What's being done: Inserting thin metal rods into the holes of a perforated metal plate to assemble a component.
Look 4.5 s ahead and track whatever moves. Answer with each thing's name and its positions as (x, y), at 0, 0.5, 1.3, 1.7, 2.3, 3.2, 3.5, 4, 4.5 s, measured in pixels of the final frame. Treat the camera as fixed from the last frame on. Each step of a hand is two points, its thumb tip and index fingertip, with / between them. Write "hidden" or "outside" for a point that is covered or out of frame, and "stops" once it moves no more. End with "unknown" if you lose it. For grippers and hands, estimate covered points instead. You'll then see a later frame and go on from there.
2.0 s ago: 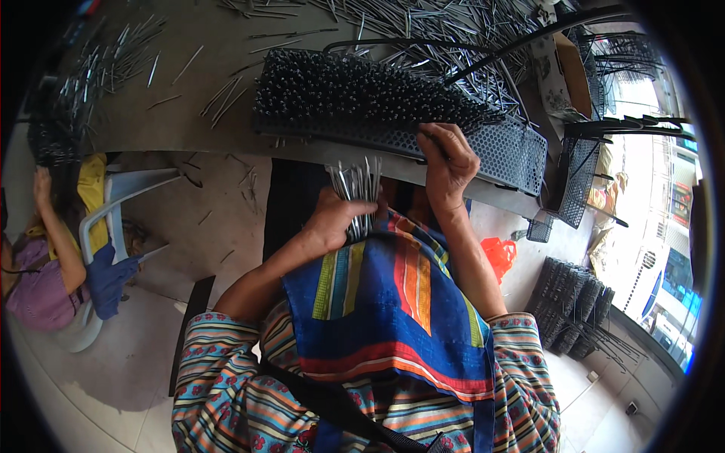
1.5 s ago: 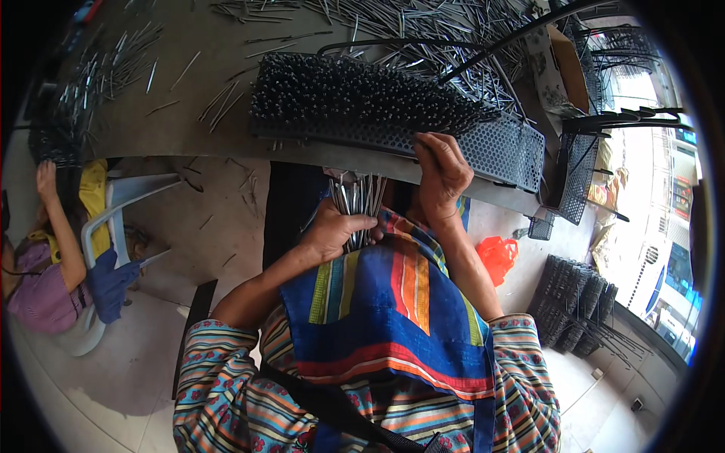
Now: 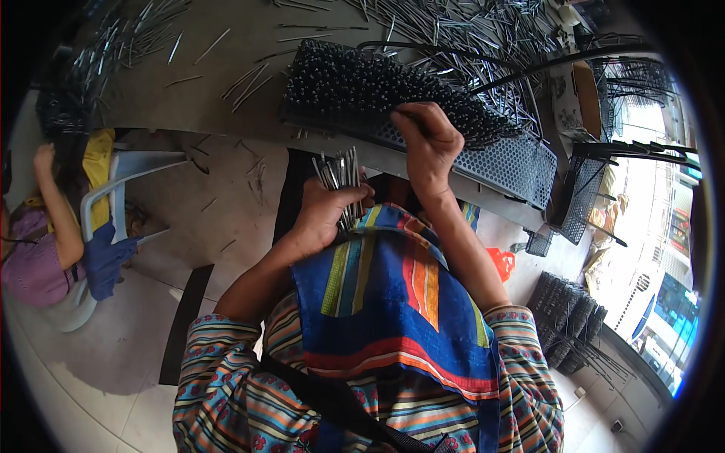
bundle of thin metal rods: (344, 186) (346, 186) (350, 182) (350, 181) (356, 200) (355, 180) (357, 179) (353, 179) (362, 185)
left hand: (364, 189)/(364, 176) (368, 192)/(367, 174) (367, 186)/(367, 177) (370, 185)/(370, 172) (369, 213)/(372, 203) (373, 187)/(376, 177) (373, 186)/(377, 176) (370, 186)/(373, 172) (379, 196)/(386, 174)
right hand: (397, 118)/(400, 112) (376, 160)/(376, 150) (381, 111)/(382, 106) (378, 130)/(382, 125) (419, 114)/(423, 112) (394, 119)/(394, 109) (396, 124)/(391, 102) (401, 136)/(389, 94) (387, 167)/(386, 163)

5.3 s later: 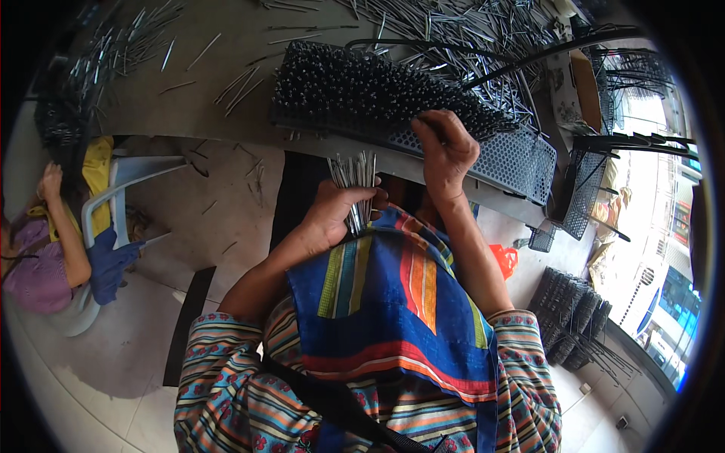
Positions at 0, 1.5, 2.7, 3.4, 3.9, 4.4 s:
left hand: (373, 193)/(378, 180) (373, 185)/(377, 180) (373, 181)/(377, 174) (375, 193)/(376, 185) (372, 212)/(375, 204) (371, 201)/(378, 187)
right hand: (419, 122)/(422, 117) (396, 126)/(399, 119) (410, 118)/(411, 112) (428, 144)/(434, 136) (417, 127)/(419, 118) (388, 174)/(388, 168)

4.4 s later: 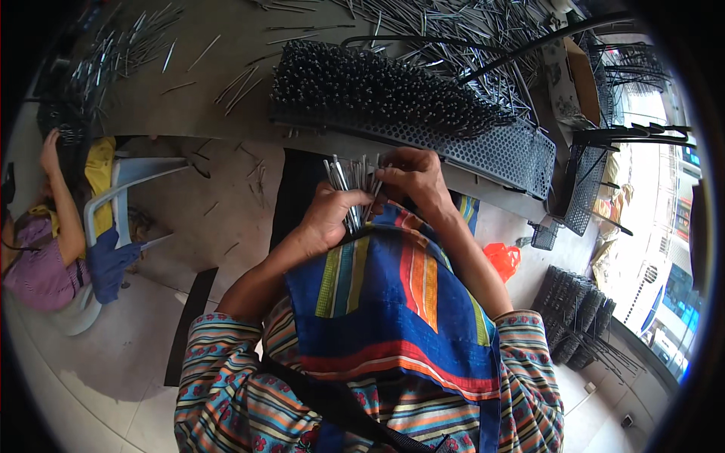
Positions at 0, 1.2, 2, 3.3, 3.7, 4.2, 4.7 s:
bundle of thin metal rods: (352, 190) (326, 186) (334, 203) (324, 185) (335, 179) (336, 178) (342, 183)
left hand: (370, 196)/(377, 182) (343, 186)/(346, 180) (350, 216)/(351, 204) (343, 184)/(346, 176) (354, 178)/(357, 173) (353, 176)/(354, 169) (359, 185)/(365, 169)
right hand: (386, 169)/(386, 163) (364, 110)/(363, 102) (348, 150)/(343, 142) (377, 118)/(378, 114) (377, 118)/(377, 110) (364, 118)/(364, 109) (368, 155)/(368, 158)

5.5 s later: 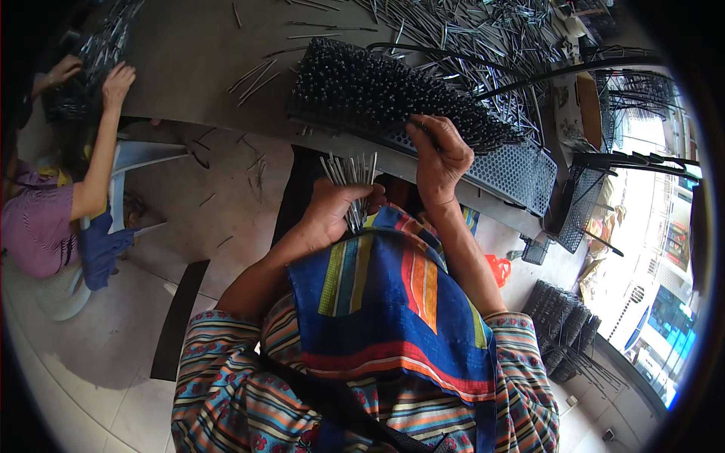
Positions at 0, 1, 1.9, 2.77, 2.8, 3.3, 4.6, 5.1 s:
bundle of thin metal rods: (353, 187) (358, 182) (361, 184) (368, 189) (368, 189) (362, 191) (386, 190) (391, 189)
left hand: (372, 188)/(377, 179) (378, 184)/(381, 176) (382, 181)/(385, 174) (384, 191)/(388, 184) (385, 191)/(389, 184) (383, 193)/(387, 182) (404, 194)/(406, 189) (406, 196)/(411, 188)
right hand: (412, 129)/(414, 119) (397, 123)/(398, 115) (406, 153)/(405, 151) (427, 130)/(431, 125) (427, 130)/(430, 124) (411, 150)/(413, 145) (448, 143)/(452, 136) (446, 139)/(450, 132)

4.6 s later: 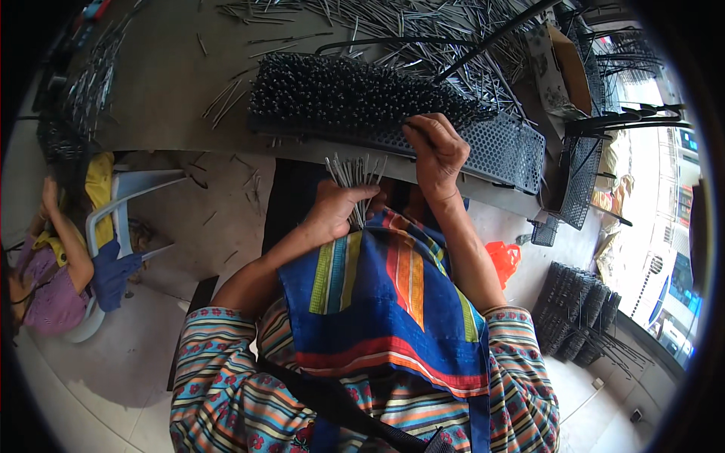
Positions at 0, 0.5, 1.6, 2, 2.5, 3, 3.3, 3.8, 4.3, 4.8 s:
bundle of thin metal rods: (357, 188) (363, 186) (359, 181) (367, 185) stops
left hand: (376, 190)/(377, 184) (379, 191)/(383, 182) (380, 180)/(383, 172) (383, 185)/(387, 178) (384, 184)/(389, 179) stops
right hand: (408, 130)/(410, 123) (407, 127)/(407, 119) (414, 144)/(415, 143) (423, 127)/(426, 120) (426, 131)/(428, 124) (422, 134)/(425, 127) (421, 141)/(423, 133) (420, 148)/(422, 141) (420, 126)/(424, 119) (411, 126)/(412, 119)

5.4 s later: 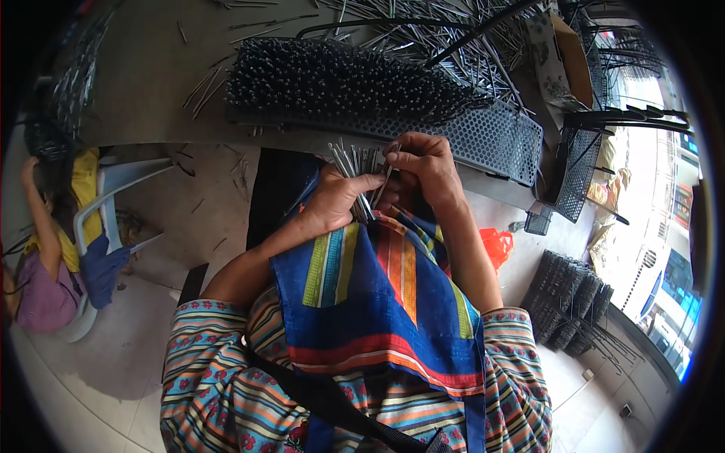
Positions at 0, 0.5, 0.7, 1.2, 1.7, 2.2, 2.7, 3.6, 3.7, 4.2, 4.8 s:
bundle of thin metal rods: (358, 177) (350, 178) (349, 177) (348, 178) (350, 176) (346, 177) (342, 192) (337, 183) stops
left hand: (383, 177)/(386, 159) (368, 178)/(374, 169) (368, 177)/(373, 168) (370, 176)/(372, 168) (370, 174)/(373, 164) (368, 170)/(371, 160) (357, 200)/(361, 194) (356, 181)/(360, 174) (357, 179)/(361, 172) stops
right hand: (389, 156)/(389, 155) (426, 117)/(426, 109) (422, 122)/(423, 115) (408, 120)/(409, 113) (396, 118)/(393, 107) (381, 148)/(380, 145) (397, 111)/(399, 106) (382, 116)/(385, 108) (377, 119)/(380, 111) (367, 126)/(363, 117) (415, 118)/(420, 113)

